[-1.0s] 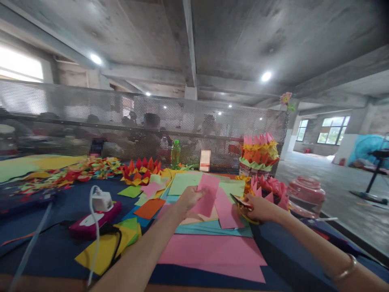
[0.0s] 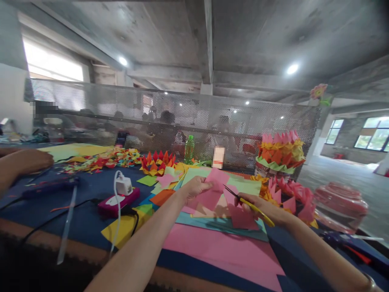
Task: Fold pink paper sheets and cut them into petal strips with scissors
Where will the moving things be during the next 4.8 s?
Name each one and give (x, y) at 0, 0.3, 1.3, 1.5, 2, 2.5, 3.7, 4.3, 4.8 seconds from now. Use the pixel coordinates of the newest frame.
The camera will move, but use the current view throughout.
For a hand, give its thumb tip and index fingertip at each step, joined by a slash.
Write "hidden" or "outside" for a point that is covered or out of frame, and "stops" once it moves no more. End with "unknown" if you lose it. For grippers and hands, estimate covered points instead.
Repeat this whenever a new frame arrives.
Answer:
pink paper rectangle: (213, 190) (214, 193) (216, 194) (217, 195) (216, 194) (217, 195) (219, 201) (220, 206) (219, 206)
right hand: (242, 204)/(241, 208) (241, 203)/(240, 209) (241, 207)/(240, 212) (240, 206)/(239, 212) (237, 207)/(241, 214) (236, 209)/(243, 214) (235, 209)/(241, 216) (235, 214)/(240, 215) (233, 213)/(243, 216)

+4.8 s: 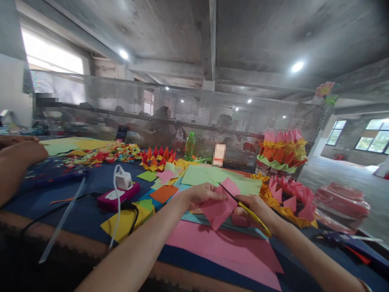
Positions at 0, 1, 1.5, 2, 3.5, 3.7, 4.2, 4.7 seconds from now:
yellow-handled scissors: (244, 208) (262, 206) (269, 207) stops
pink paper rectangle: (220, 204) (208, 187) (215, 191) (233, 189) (240, 184) (239, 184) (233, 191) (230, 196)
small pink paper piece: hidden hidden hidden (190, 201) hidden hidden (212, 194) (219, 193)
pink paper cutout: hidden hidden hidden hidden (181, 167) (172, 167) (165, 180) (165, 180)
left hand: (229, 198)/(227, 201) (214, 177)/(211, 181) (222, 182)/(219, 184) (213, 177)/(212, 174) (179, 170)/(176, 170) (173, 167)/(169, 167) (218, 192)/(217, 194) (229, 195)/(228, 193)
right hand: (233, 211)/(244, 214) (262, 202)/(269, 206) (230, 198)/(236, 211) (235, 193)/(238, 203) (244, 186)/(250, 197) (242, 188)/(248, 198) (237, 194)/(242, 203) (233, 200)/(240, 210)

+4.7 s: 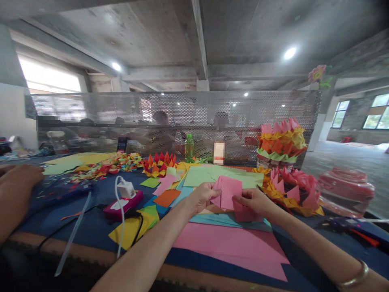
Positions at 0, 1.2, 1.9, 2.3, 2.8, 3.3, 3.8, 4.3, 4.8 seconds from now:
pink paper rectangle: (231, 193) (244, 182) (242, 203) (244, 204) (236, 196) (227, 205) stops
long pink paper strip: (246, 211) (246, 211) (246, 211) (242, 201) hidden hidden hidden hidden hidden
small pink paper piece: (216, 192) (202, 190) (197, 190) stops
left hand: (229, 192)/(228, 190) (198, 191)/(200, 182) (223, 195)/(223, 186) (231, 196)/(227, 186) (230, 185)/(233, 191) (232, 186)/(238, 183) (230, 187)/(238, 184) (229, 186)/(235, 181) (230, 188)/(236, 180)
right hand: (233, 197)/(242, 206) (246, 183)/(250, 191) (245, 202)/(248, 203) (243, 205)/(243, 196) (237, 196)/(234, 189) (231, 195)/(240, 207) (230, 198)/(233, 205) (230, 199)/(234, 206) (229, 201)/(236, 209)

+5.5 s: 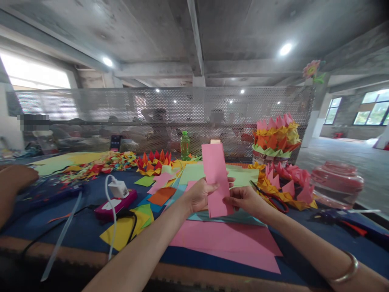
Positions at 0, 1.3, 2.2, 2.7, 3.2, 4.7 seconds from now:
left hand: (225, 185)/(229, 176) (226, 193)/(234, 182) (228, 193)/(234, 181) (227, 194)/(233, 182) (227, 195)/(233, 182) (226, 187)/(228, 188)

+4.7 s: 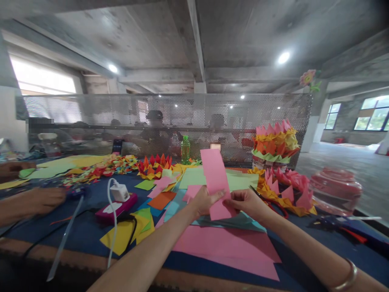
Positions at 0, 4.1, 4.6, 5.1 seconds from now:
yellow-handled scissors: (265, 200) (237, 202) stops
long pink paper strip: (216, 182) hidden hidden (199, 174)

